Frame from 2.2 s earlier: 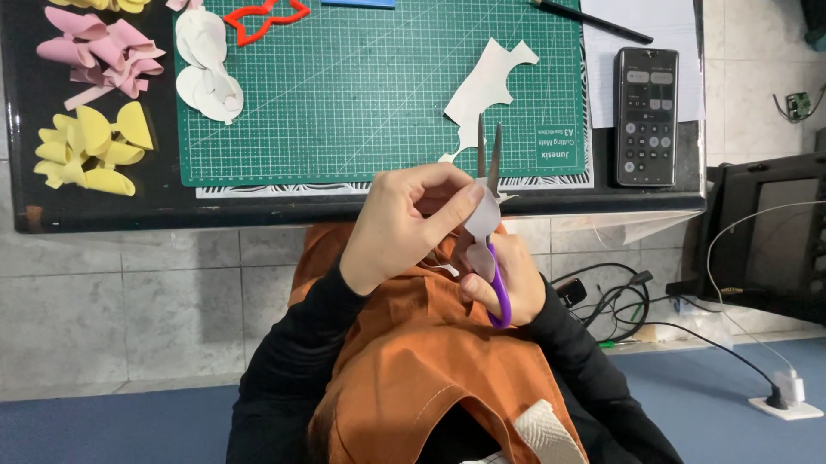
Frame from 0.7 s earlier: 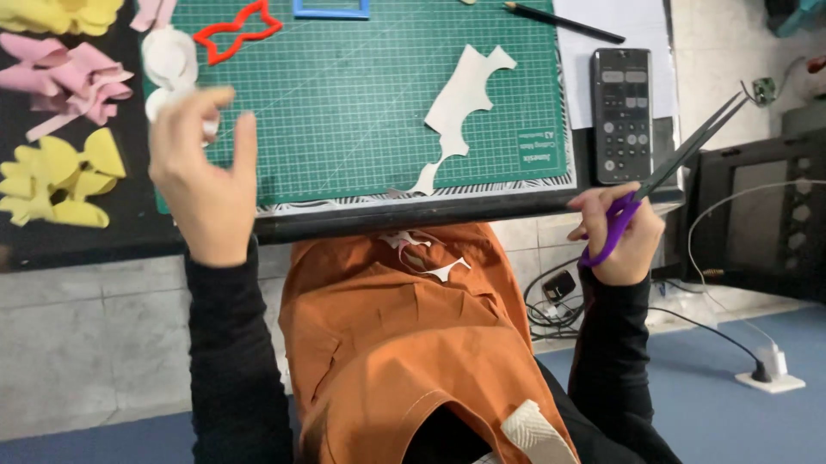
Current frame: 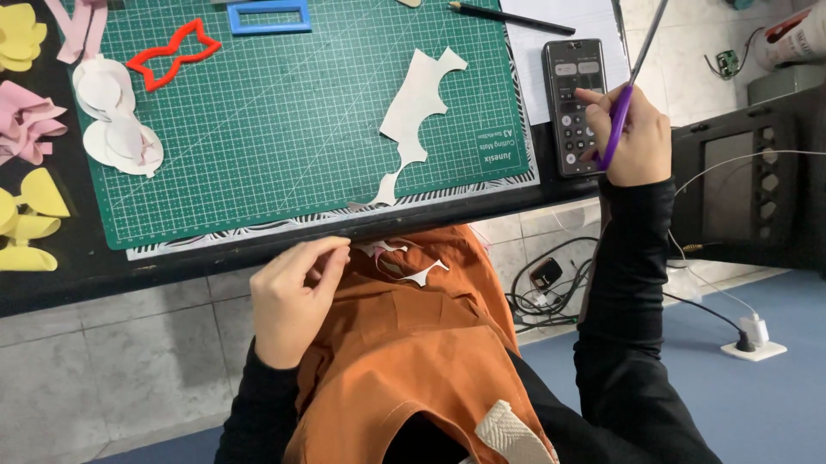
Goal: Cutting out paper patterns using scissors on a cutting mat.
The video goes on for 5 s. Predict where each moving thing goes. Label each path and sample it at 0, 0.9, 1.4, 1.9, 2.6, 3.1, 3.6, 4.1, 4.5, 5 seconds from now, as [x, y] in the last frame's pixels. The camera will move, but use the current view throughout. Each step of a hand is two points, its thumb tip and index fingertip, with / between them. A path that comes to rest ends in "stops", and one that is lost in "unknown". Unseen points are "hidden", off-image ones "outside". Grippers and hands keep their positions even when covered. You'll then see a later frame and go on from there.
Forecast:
purple-handled scissors: [630, 88] [556, 146] [537, 184] [458, 233] [452, 229] stops
white paper sheet with traced pattern: [414, 101] [443, 89] [389, 104] [389, 115] [386, 124] [393, 132] [394, 132] [376, 145] [376, 154] [365, 152]
left hand: [343, 251]/[343, 239] [436, 128]/[433, 143] [418, 156]/[411, 177] [415, 168]/[408, 191] [411, 185]/[406, 205] [417, 192]/[410, 209] [420, 192]/[412, 210] [438, 182]/[430, 201] [431, 184]/[429, 208] [424, 184]/[420, 190]
right hand: [590, 109]/[601, 121] [498, 165]/[518, 177] [470, 214]/[503, 210] [439, 287]/[447, 264] [431, 284]/[446, 260] [427, 288]/[446, 266] [426, 287]/[447, 265] [433, 282]/[436, 264] [428, 276]/[423, 259] [433, 282]/[438, 270]

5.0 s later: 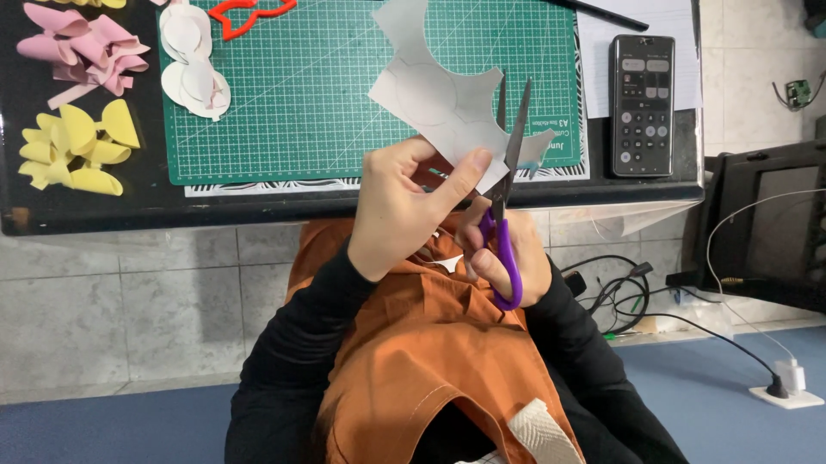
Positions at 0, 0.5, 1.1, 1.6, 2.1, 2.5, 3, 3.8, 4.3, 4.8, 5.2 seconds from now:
purple-handled scissors: [499, 204] [502, 204] [506, 207] [507, 207] [504, 216] [504, 215] [504, 219] [507, 221] [504, 214] stops
white paper sheet with traced pattern: [441, 108] [448, 109] [461, 104] [467, 104] [471, 110] [471, 122] [478, 117] [486, 127] [499, 135] [502, 145] [497, 145]
left hand: [484, 154]/[475, 163] [491, 165]/[477, 183] [486, 153]/[474, 180] [489, 159]/[468, 194] [473, 168]/[462, 196] [482, 172]/[459, 210] [477, 166]/[468, 194] [471, 177]/[466, 200] [477, 172]/[481, 195] [471, 180]/[473, 198] [467, 180]/[468, 198]
right hand: [474, 259]/[474, 250] [481, 263]/[475, 248] [479, 263]/[486, 251] [480, 260]/[484, 247] [480, 278]/[491, 265] [484, 276]/[490, 257] [476, 284]/[491, 267] [488, 284]/[505, 266] [491, 278]/[499, 255] [491, 281]/[503, 255] [489, 279]/[509, 255]

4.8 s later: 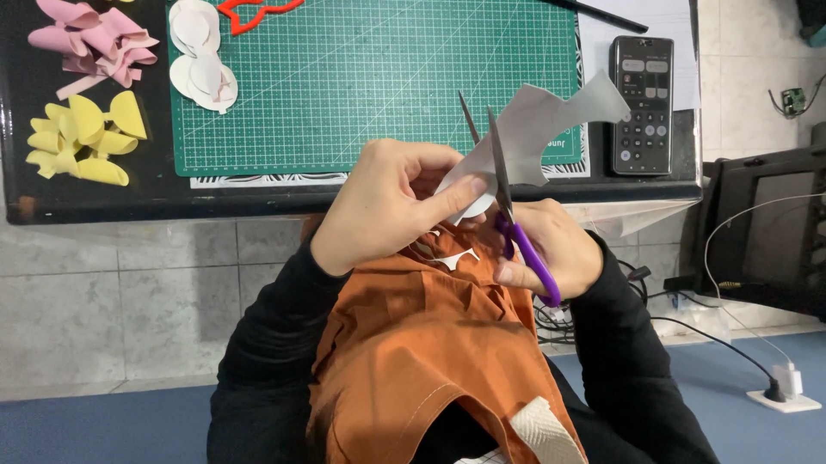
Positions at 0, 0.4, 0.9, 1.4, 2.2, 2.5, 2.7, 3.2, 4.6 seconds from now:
white paper sheet with traced pattern: [507, 144] [502, 145] [496, 140] [491, 148] [490, 152] [487, 150] [482, 153] [498, 169] [493, 174]
left hand: [476, 179]/[477, 198] [472, 179]/[473, 197] [481, 160]/[483, 173] [486, 162]/[483, 182] [487, 164]/[486, 181] [482, 164]/[479, 181] [485, 142]/[469, 156] [492, 155]/[491, 151] [484, 161]/[485, 158]
right hand: [493, 281]/[505, 255] [491, 279]/[511, 255] [485, 277]/[494, 257] [462, 267]/[472, 262] [466, 255]/[478, 258] [465, 253]/[477, 258] [463, 257]/[455, 225] [473, 251]/[461, 219] [477, 251]/[478, 245]

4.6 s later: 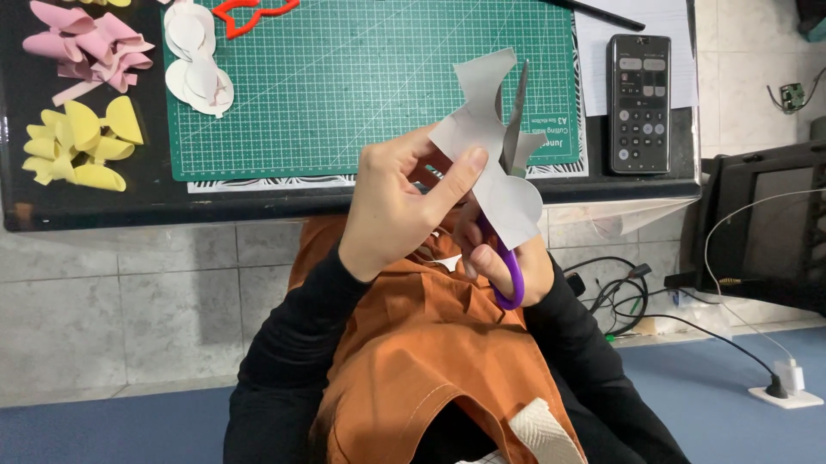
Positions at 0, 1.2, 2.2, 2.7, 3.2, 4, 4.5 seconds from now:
white paper sheet with traced pattern: [488, 173] [476, 161] [477, 182] [466, 185] [460, 188] [453, 191] [454, 197]
left hand: [479, 159]/[480, 157] [475, 144]/[474, 146] [483, 152]/[468, 188] [481, 149]/[464, 191] [478, 154]/[458, 197] [481, 157]/[459, 200] [479, 165]/[463, 210]
right hand: [474, 250]/[476, 243] [471, 255]/[460, 234] [478, 253]/[482, 261] [480, 260]/[475, 243] [482, 264]/[491, 254] [485, 274]/[492, 254] [492, 276]/[493, 249]

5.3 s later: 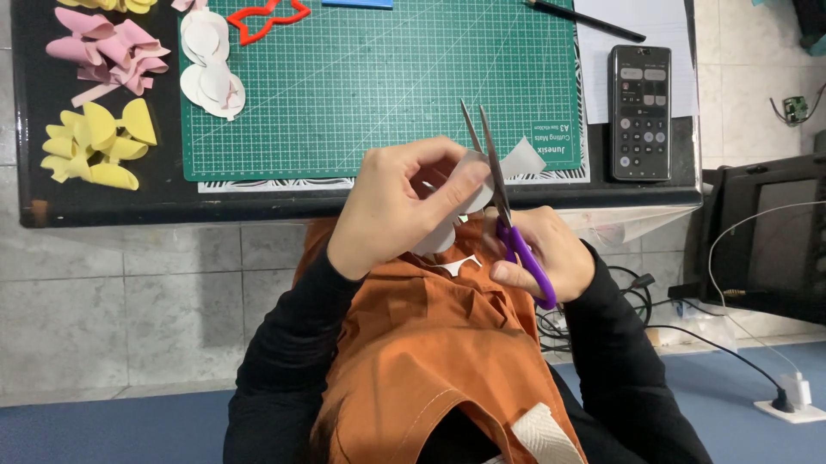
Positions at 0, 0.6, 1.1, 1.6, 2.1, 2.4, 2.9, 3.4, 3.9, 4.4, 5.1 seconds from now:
purple-handled scissors: [503, 215] [494, 213] [496, 212] [493, 224] [535, 182] [553, 161] [505, 207] [483, 225] stops
white paper sheet with traced pattern: [457, 201] [465, 210] [478, 214] [470, 224] [446, 215] [445, 212] [417, 187] [418, 189] [418, 191] [445, 115] [468, 119]
left hand: [478, 166]/[474, 187] [483, 163]/[483, 184] [483, 166]/[483, 190] [482, 189]/[478, 201] [461, 211]/[459, 216] [340, 211]/[455, 165] [460, 178]/[454, 187] [462, 175]/[457, 193] [464, 178]/[459, 193] [463, 163]/[464, 166] [461, 169]/[463, 176]
right hand: [491, 279]/[504, 262] [469, 276]/[476, 253] [462, 252]/[469, 258] [468, 268]/[484, 275] [486, 215]/[489, 207] [501, 183]/[498, 188] [468, 253]/[466, 239] [452, 288]/[462, 262] [454, 281]/[468, 267] [457, 273]/[471, 265] [465, 289]/[469, 261]

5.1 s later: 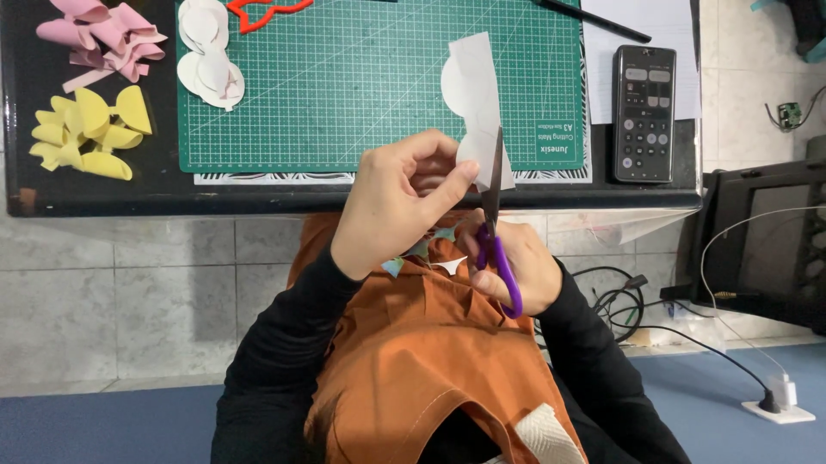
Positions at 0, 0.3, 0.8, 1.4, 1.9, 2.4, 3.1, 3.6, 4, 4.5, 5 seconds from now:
white paper sheet with traced pattern: [479, 113] [481, 112] [480, 112] [482, 114] [462, 130] [458, 127] [470, 122] [471, 117] [478, 125] [476, 123] [487, 128]
left hand: [470, 164]/[472, 172] [470, 165]/[472, 175] [471, 168]/[472, 175] [471, 168]/[477, 172] [478, 181]/[480, 185] [477, 177]/[479, 180] [478, 176]/[481, 182] [482, 172]/[482, 179] [483, 169]/[472, 190] [477, 168]/[471, 196] [478, 169]/[477, 194]
right hand: [469, 287]/[472, 259] [472, 285]/[474, 262] [471, 282]/[481, 265] [470, 285]/[480, 268] [471, 272]/[458, 256] [472, 270]/[463, 261] [479, 274]/[475, 257] [466, 273]/[470, 265] [472, 274]/[471, 252] stops

